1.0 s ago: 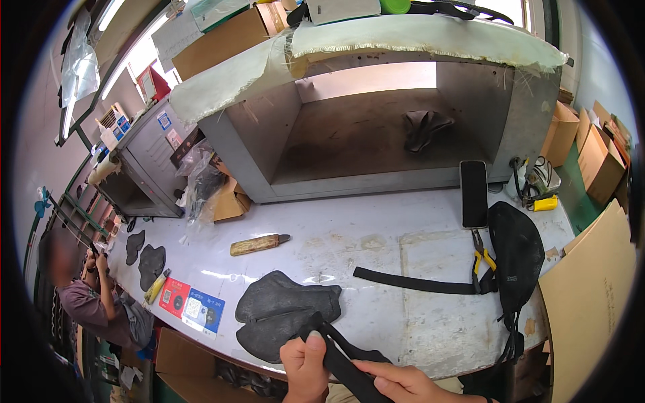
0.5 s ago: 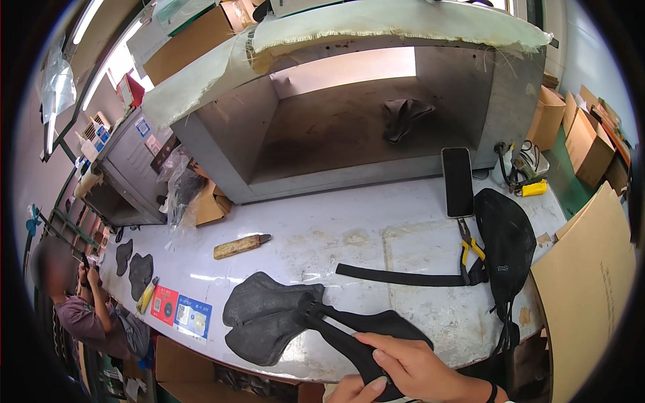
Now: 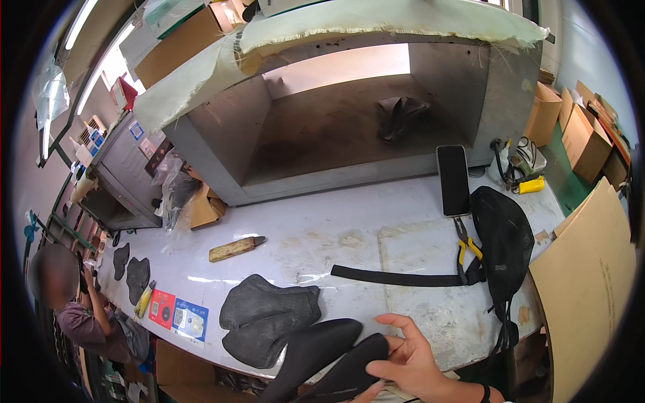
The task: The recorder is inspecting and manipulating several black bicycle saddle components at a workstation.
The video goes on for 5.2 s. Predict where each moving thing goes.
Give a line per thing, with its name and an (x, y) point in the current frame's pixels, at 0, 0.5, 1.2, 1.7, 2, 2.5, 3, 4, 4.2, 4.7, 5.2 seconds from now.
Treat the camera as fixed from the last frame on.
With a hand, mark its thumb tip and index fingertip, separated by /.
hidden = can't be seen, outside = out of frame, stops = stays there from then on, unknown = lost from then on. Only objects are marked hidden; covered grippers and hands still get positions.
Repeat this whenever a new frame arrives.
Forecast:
black bicycle saddle with center cutout: (328, 363) (324, 381) (325, 387) (330, 382) (332, 370) (342, 361) (363, 356) (398, 351) (404, 353) (391, 364) (376, 383)
left hand: (377, 383)/(360, 354) (375, 381)/(369, 358) (352, 402)/(350, 380) (355, 379)/(355, 371) (351, 365)/(358, 360) (346, 342)/(350, 339) (323, 344)/(330, 339) (369, 370)/(360, 377) (366, 358)/(356, 357) (364, 360)/(365, 375) (360, 366)/(364, 376)
right hand: (378, 361)/(376, 336) (370, 367)/(376, 373) (371, 373)/(378, 388) (380, 359)/(381, 368) (383, 351)/(382, 367) (396, 350)/(370, 359) (418, 332)/(406, 340) (377, 377)/(377, 341) (385, 375)/(388, 340) (379, 379)/(377, 348) (380, 379)/(375, 356)

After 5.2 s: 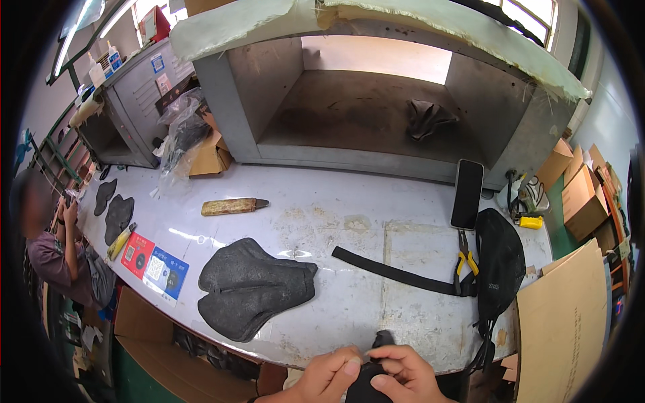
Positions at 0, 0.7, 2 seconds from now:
black bicycle saddle with center cutout: (370, 379) (376, 369) (385, 333)
left hand: (361, 360)/(358, 370) (364, 352)/(362, 371) (392, 347)/(390, 341)
right hand: (373, 375)/(371, 350) (392, 358)/(390, 314) (400, 312)/(400, 289)

